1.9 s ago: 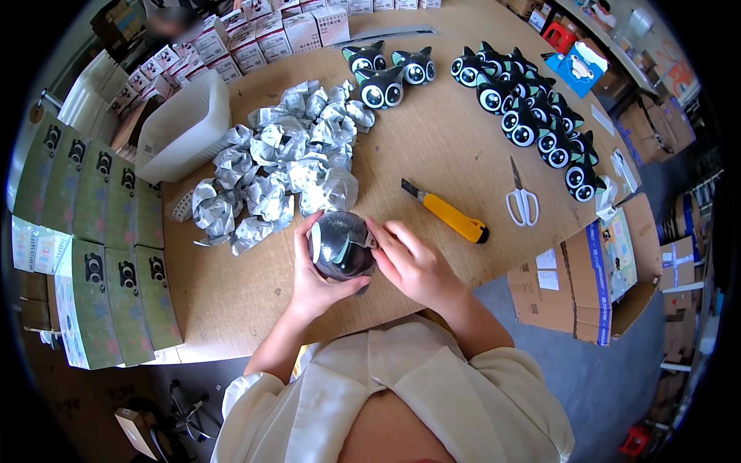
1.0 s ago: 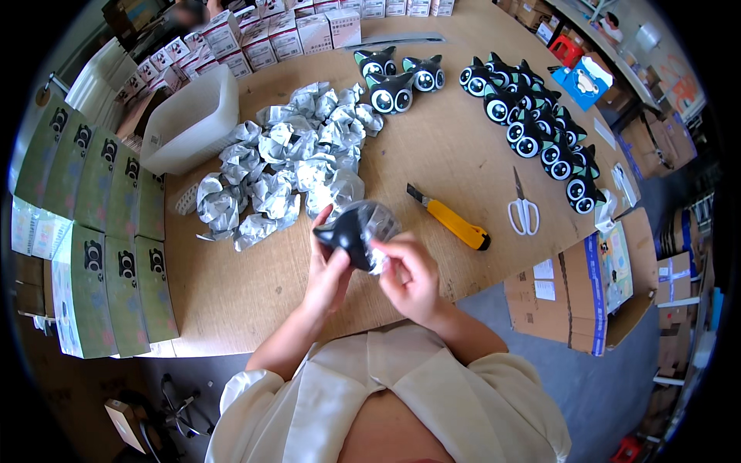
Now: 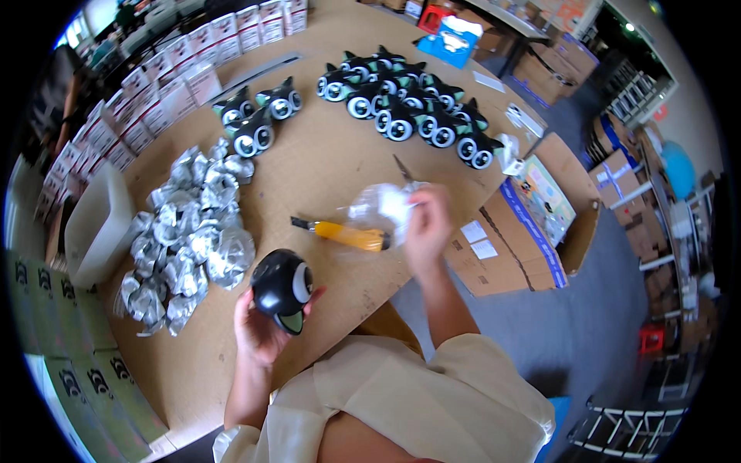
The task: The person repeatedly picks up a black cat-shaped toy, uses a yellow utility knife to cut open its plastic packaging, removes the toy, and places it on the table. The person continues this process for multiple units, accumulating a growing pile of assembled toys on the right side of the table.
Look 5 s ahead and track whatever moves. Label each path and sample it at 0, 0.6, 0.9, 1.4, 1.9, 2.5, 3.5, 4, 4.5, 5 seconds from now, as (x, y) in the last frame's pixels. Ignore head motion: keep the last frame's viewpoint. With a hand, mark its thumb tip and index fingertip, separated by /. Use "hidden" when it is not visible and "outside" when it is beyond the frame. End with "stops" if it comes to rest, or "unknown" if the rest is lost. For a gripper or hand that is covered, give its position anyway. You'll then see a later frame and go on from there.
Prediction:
black cat-head toy capsule: (281, 288) (295, 267) (315, 263) (278, 299) (255, 315) (214, 324) (207, 326) (189, 333) (200, 322) (197, 321)
clear plastic wrapper: (384, 211) (542, 200) hidden hidden hidden hidden hidden hidden hidden hidden
silver foil packet: hidden hidden hidden hidden hidden (216, 310) (211, 249) (198, 237) stops
cat-face capsule lid: hidden hidden hidden hidden (269, 311) (292, 253) (271, 267) (278, 264) (284, 261) (194, 320)
left hand: (245, 288)/(283, 264) (267, 279)/(288, 244) (324, 300)/(265, 225) (303, 327)/(264, 268) (282, 339)/(247, 296) (183, 328)/(193, 286) (190, 331)/(205, 308) (180, 338)/(189, 309) (201, 330)/(189, 302) (217, 315)/(191, 291)
right hand: (421, 207)/(413, 198) (530, 208)/(534, 207) (481, 205)/(488, 188) (292, 328)/(278, 268) (273, 343)/(254, 289) (300, 271)/(287, 233) (198, 269)/(194, 224) (198, 263)/(181, 236) (302, 266)/(285, 234) (231, 324)/(211, 284)

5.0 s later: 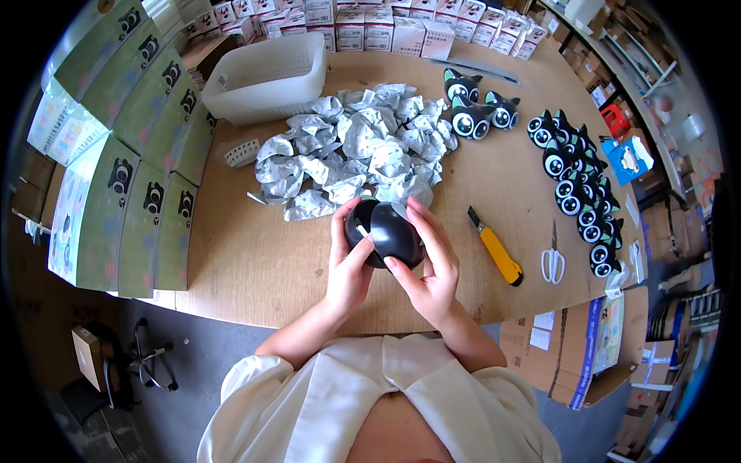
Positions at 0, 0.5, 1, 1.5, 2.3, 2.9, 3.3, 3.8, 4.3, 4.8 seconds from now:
black cat-head toy capsule: (373, 233) (383, 237) (384, 241) (388, 249) (402, 310) (408, 270) (591, 252) (588, 261) stops
black cat-head toy capsule: (471, 119) (471, 119) (471, 119) (471, 119) (471, 119) (471, 119) (471, 119) (471, 119) (470, 120) (421, 226)
left hand: (371, 239)/(357, 200) (379, 245)/(366, 203) (390, 257)/(366, 207) (396, 273)/(368, 217) (418, 355)/(389, 312) (402, 314)/(383, 231) (403, 240)/(382, 191) (390, 224)/(376, 190) (389, 230)/(375, 200) (425, 263)/(390, 196)
right hand: (389, 257)/(410, 213) (393, 250)/(409, 207) (391, 264)/(409, 211) (396, 275)/(413, 220) (418, 354)/(433, 335) (437, 297)/(430, 225) (574, 252)/(607, 253) (563, 221)/(598, 211) (464, 138)/(474, 95) (408, 272)/(460, 209)

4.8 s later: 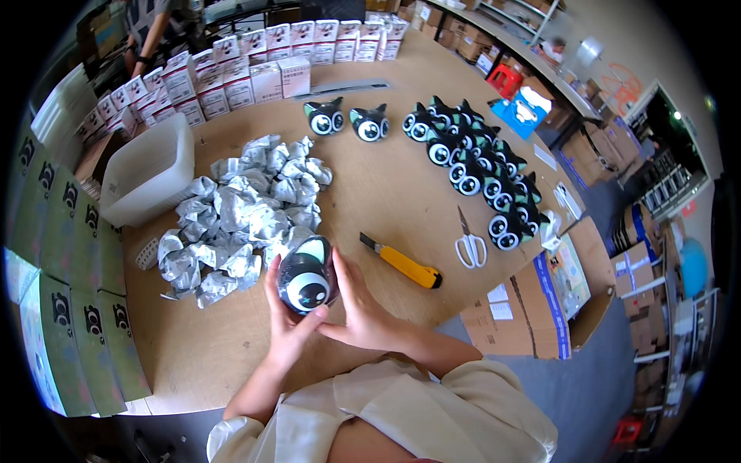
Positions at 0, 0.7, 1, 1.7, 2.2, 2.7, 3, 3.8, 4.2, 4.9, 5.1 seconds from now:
black cat-head toy capsule: (307, 278) (252, 318) (248, 326) (260, 326) (291, 324) (295, 323) (288, 317) (287, 318) (282, 327) (290, 307) (292, 312)
yellow utility knife: (404, 263) (353, 304) (340, 304) (389, 254) (396, 264) stops
clear plastic wrapper: (307, 278) (251, 318) (247, 326) (259, 326) (291, 323) (295, 322) (288, 316) (291, 315) (285, 324) (292, 307) (294, 312)
left hand: (324, 310)/(275, 258) (277, 341)/(227, 288) (276, 346)/(220, 295) (283, 356)/(232, 298) (312, 337)/(271, 321) (312, 340)/(299, 331) (312, 342)/(257, 298) (283, 340)/(271, 296) (257, 348)/(278, 301) (315, 335)/(258, 282) (313, 341)/(264, 284)
right hand: (316, 321)/(337, 249) (371, 312)/(360, 295) (360, 314)/(345, 304) (396, 270)/(392, 251) (324, 310)/(318, 275) (325, 298)/(314, 281) (329, 293)/(321, 284) (318, 313)/(324, 304) (345, 282)/(341, 279) (329, 303)/(315, 278) (329, 304)/(316, 285)

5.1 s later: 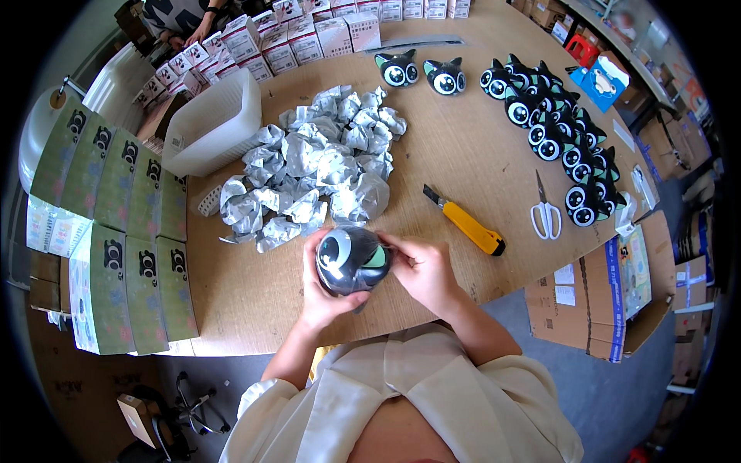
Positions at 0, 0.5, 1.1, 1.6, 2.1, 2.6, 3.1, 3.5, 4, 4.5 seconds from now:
black cat-head toy capsule: (352, 260) (360, 256) (367, 240) (377, 261) (377, 254) (401, 238) (417, 232) (440, 238) (447, 226) (378, 241)
clear plastic wrapper: (354, 260) (360, 256) (360, 245) (343, 238) (407, 227) (641, 268) (634, 273) hidden hidden hidden
left hand: (370, 293)/(327, 230) (351, 277)/(334, 232) (350, 261)/(351, 229) (310, 234)/(320, 221) (365, 263)/(370, 222) (371, 225)/(408, 218) (394, 221)/(416, 209) (439, 246)/(442, 219) (409, 296)/(405, 215) (384, 275)/(362, 213)
right hand: (392, 256)/(380, 234) (393, 243)/(383, 219) (394, 232)/(389, 209) (413, 234)/(390, 219) (429, 239)/(420, 221) (647, 270)/(651, 270) (620, 261)/(643, 266) (602, 250)/(614, 233) (469, 243)/(449, 204) (393, 277)/(393, 216)

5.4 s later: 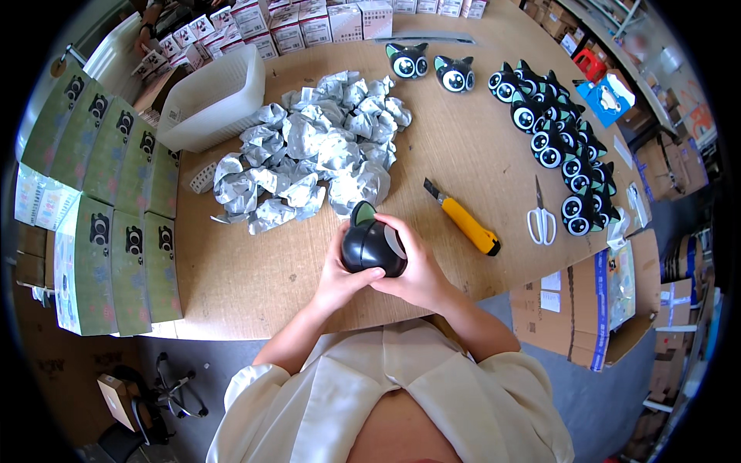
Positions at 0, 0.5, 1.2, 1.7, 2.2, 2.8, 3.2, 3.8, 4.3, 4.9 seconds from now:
black cat-head toy capsule: (373, 245) (334, 232) (335, 244) (301, 244) (320, 236) (332, 236) (330, 237) (336, 248) (351, 259) (362, 263)
silver foil packet: hidden (331, 224) (349, 227) (401, 145) (416, 152) stops
cat-face capsule lid: (386, 248) (416, 226) (421, 231) (421, 231) (414, 231) (354, 233) (362, 234) hidden hidden hidden
left hand: (374, 264)/(358, 222) (285, 215)/(349, 203) (314, 225)/(352, 217) (289, 241)/(337, 217) (319, 237)/(344, 215) (321, 230)/(336, 204) (327, 236)/(327, 203) (349, 253)/(330, 210) (365, 279)/(337, 215) (374, 286)/(342, 217)
right hand: (370, 279)/(382, 216) (412, 249)/(417, 204) (357, 241)/(353, 201) (406, 149)/(412, 112) (411, 253)/(411, 212) (352, 252)/(357, 202) (361, 244)/(367, 198) (373, 265)/(381, 213) (383, 293)/(397, 240) (392, 301)/(398, 252)

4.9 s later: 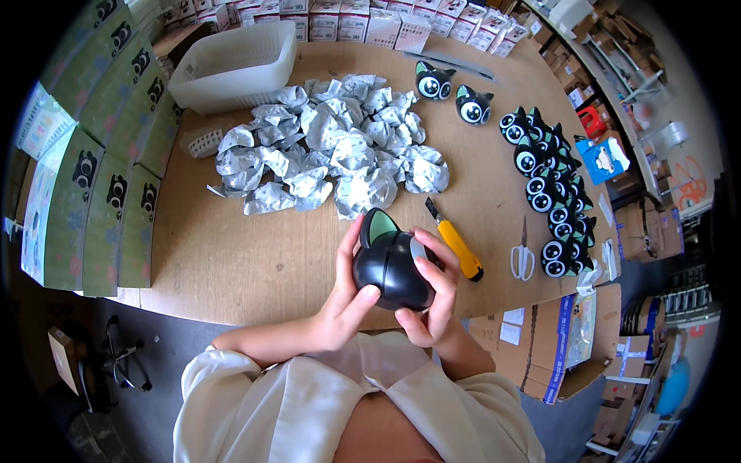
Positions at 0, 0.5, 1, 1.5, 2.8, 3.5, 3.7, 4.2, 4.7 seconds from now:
black cat-head toy capsule: (395, 267) (382, 271) (380, 286) (386, 278) (548, 222) (541, 226) stops
black cat-head toy capsule: (474, 106) (474, 106) (474, 106) (474, 106) (474, 106) (474, 106) (442, 125) (330, 238) (315, 253)
yellow utility knife: (457, 243) (457, 243) (457, 243) (457, 243) (457, 243) (457, 243) (457, 243) (451, 234) (408, 274)
left hand: (379, 291)/(354, 217) (370, 343)/(362, 210) (372, 350)/(364, 226) (387, 330)/(370, 228) (316, 211)/(312, 195) (320, 218)/(319, 212) (347, 241)/(316, 194) (334, 272)/(308, 204) (328, 285)/(297, 217)
right hand: (393, 308)/(413, 262) (374, 303)/(404, 274) (382, 350)/(407, 238) (393, 331)/(407, 237) (521, 209)/(553, 198) (458, 118)/(485, 97) (435, 139)/(456, 126) (445, 246)/(465, 225) (423, 291)/(417, 272)

